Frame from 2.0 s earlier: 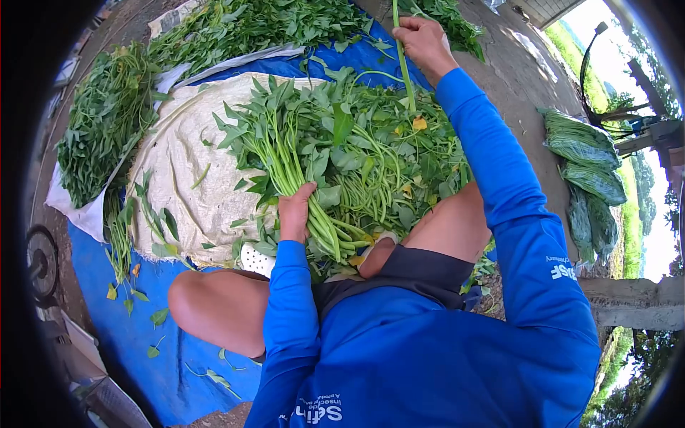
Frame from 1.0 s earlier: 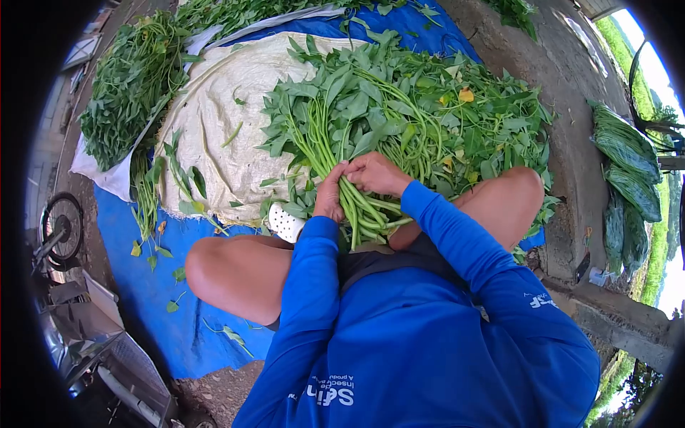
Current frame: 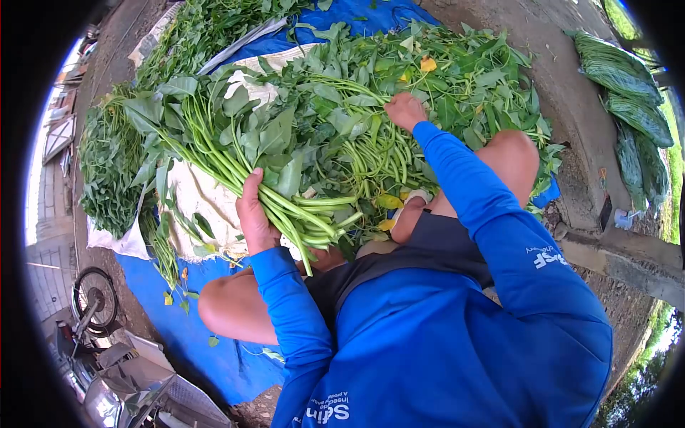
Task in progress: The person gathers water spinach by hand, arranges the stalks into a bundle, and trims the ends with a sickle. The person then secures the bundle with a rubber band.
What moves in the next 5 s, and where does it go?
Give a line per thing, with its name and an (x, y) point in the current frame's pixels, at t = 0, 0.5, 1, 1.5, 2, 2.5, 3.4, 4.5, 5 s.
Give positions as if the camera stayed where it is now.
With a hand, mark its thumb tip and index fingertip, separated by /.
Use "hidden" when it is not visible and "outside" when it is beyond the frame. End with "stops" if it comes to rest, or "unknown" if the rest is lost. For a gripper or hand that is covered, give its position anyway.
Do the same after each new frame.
bundle of water spinach: (230, 166) (251, 167) (261, 161) (280, 160) (300, 164) (305, 166) (249, 163) (261, 162) (272, 150)
water spinach stalk: (340, 86) (331, 68) (361, 72) (390, 29) (329, 160) (346, 196) hidden hidden hidden
left hand: (256, 171)/(266, 166) (275, 175)/(281, 172) (286, 168)/(292, 165) (305, 167)/(312, 166) (321, 162)/(331, 159) (329, 166)/(332, 168) (277, 166)/(281, 162) (283, 173)/(291, 164) (317, 177)/(305, 163)
right hand: (390, 106)/(393, 108) (376, 76)/(373, 82) (413, 73)/(417, 78) (429, 48)/(416, 48) (357, 169)/(355, 172) (351, 198)/(351, 205) (398, 192)/(396, 191) (392, 203)/(388, 190) (308, 126)/(301, 123)

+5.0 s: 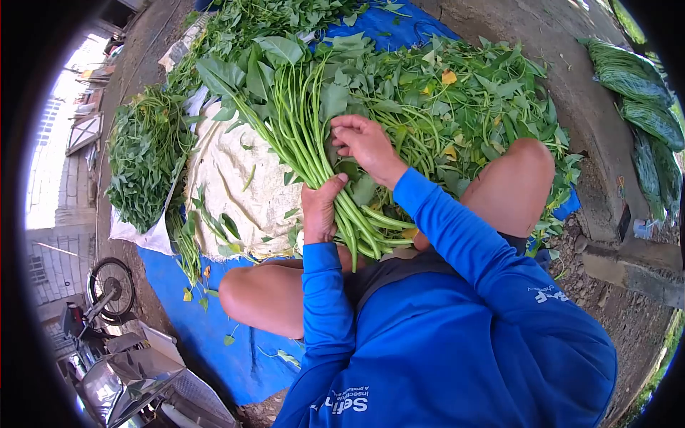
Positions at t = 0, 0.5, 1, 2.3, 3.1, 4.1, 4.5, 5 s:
bundle of water spinach: (303, 150) (294, 150) (262, 168) (277, 169) (332, 170) (305, 156) (309, 157) (280, 160)
water spinach stalk: hidden hidden (385, 106) (382, 91) (360, 178) hidden hidden hidden
left hand: (344, 176)/(334, 165) (331, 181)/(327, 168) (296, 178)/(297, 178) (303, 173)/(307, 173) (352, 174)/(361, 173) (327, 166)/(333, 162) (333, 175)/(340, 163) (303, 169)/(313, 157)
right hand: (337, 130)/(331, 127) (372, 100)/(371, 97) (417, 123)/(417, 118) (413, 117)/(406, 110) (377, 188)/(377, 191) (465, 123)/(471, 112) (359, 187)/(356, 181) (376, 214)/(358, 201)

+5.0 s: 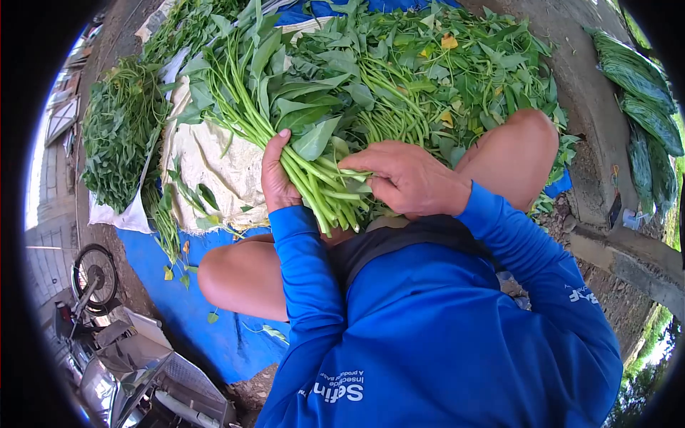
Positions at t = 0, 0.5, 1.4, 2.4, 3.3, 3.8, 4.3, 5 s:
bundle of water spinach: (262, 120) (256, 126) (252, 128) (244, 134) (265, 117) (307, 129) (309, 132) (322, 136)
water spinach stalk: hidden hidden hidden (394, 55) outside (328, 112) hidden hidden
water spinach stalk: hidden hidden hidden hidden hidden hidden (381, 2) (344, 134)
left hand: (289, 130)/(300, 117) (279, 128)/(288, 117) (288, 136)/(287, 133) (275, 132)/(278, 135) (303, 126)/(296, 122) (334, 135)/(337, 132) (344, 140)/(341, 140) (343, 140)/(349, 142)
right hand: (375, 181)/(354, 166) (414, 180)/(420, 172) (367, 158)/(362, 156) (432, 78)/(443, 69) (426, 27)/(428, 19) (363, 154)/(361, 146) (424, 38)/(423, 28) (365, 158)/(365, 154)

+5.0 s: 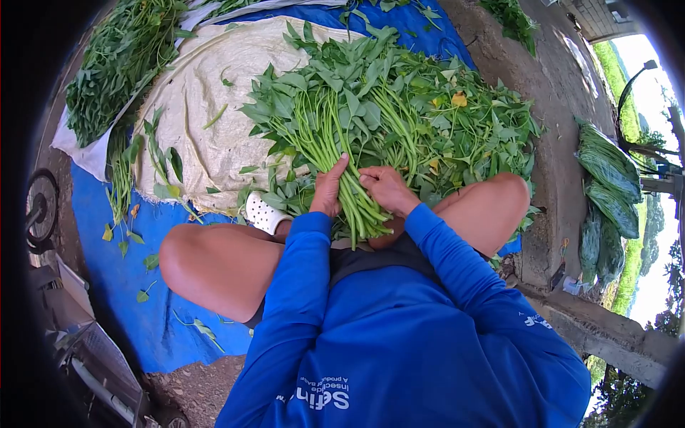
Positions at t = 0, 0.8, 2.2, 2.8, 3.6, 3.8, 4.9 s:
bundle of water spinach: (326, 144) (286, 116) (329, 143) (300, 75) outside outside (423, 202)
water spinach stalk: hidden (388, 109) (348, 143) hidden hidden hidden hidden
left hand: (346, 156)/(347, 159) (313, 131)/(311, 132) (348, 156)/(355, 160) (307, 118)/(292, 93) outside outside (374, 201)/(396, 180)
right hand: (361, 179)/(359, 175) (403, 139)/(410, 134) (358, 173)/(358, 168) (386, 169)/(380, 151) (464, 141)/(472, 126) (476, 127)/(483, 107) (414, 198)/(417, 184)

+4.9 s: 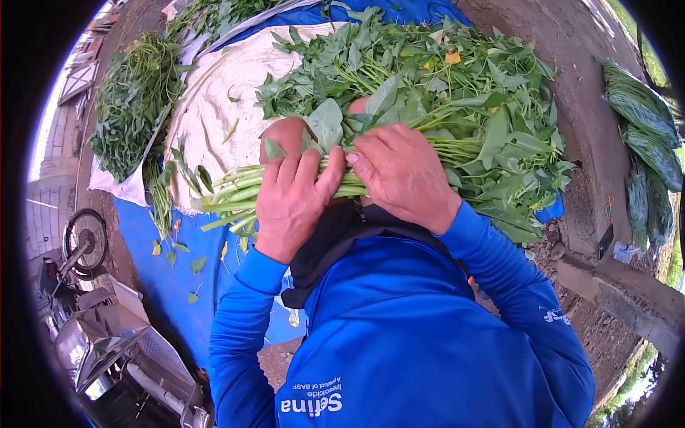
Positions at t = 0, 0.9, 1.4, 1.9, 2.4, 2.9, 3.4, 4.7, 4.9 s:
bundle of water spinach: (375, 166) (342, 222) (344, 214) (347, 216) (357, 209) (370, 211) (389, 210) (419, 219) (412, 201)
left hand: (328, 175)/(338, 150) (318, 239)/(303, 230) (334, 243)/(325, 223) (313, 204)/(294, 179) (335, 202)/(327, 179) (375, 150)/(346, 163) (395, 206)/(380, 190) (383, 195)/(382, 183) (381, 194)/(379, 181)
right hand: (358, 164)/(363, 148) (358, 256)/(358, 237) (339, 259)/(329, 247) (362, 213)/(355, 196) (374, 214)/(378, 190) (370, 216)/(382, 190) (409, 193)/(440, 192) (428, 187)/(438, 194) (476, 137)/(471, 139)

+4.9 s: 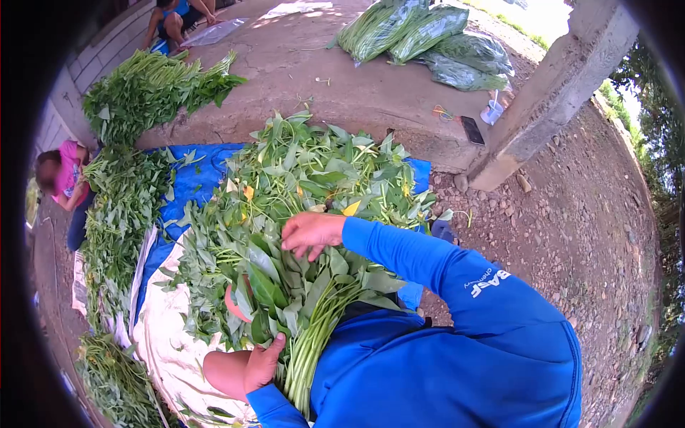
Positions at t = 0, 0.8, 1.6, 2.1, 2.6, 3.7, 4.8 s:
bundle of water spinach: (305, 316) (306, 329) (268, 329) (280, 354) (300, 354) (287, 344) (290, 335)
left hand: (282, 335)/(279, 326) (290, 340)/(287, 330) (253, 342)/(246, 332) (262, 339)/(255, 327) (274, 363)/(259, 327) (283, 355)/(257, 346) (301, 373)/(276, 353)
right hand: (285, 247)/(288, 248) (321, 352)/(312, 348) (285, 353)/(262, 351) (301, 354)/(280, 356) (261, 375)/(238, 368) (286, 318)/(268, 325) (319, 220)/(292, 212)

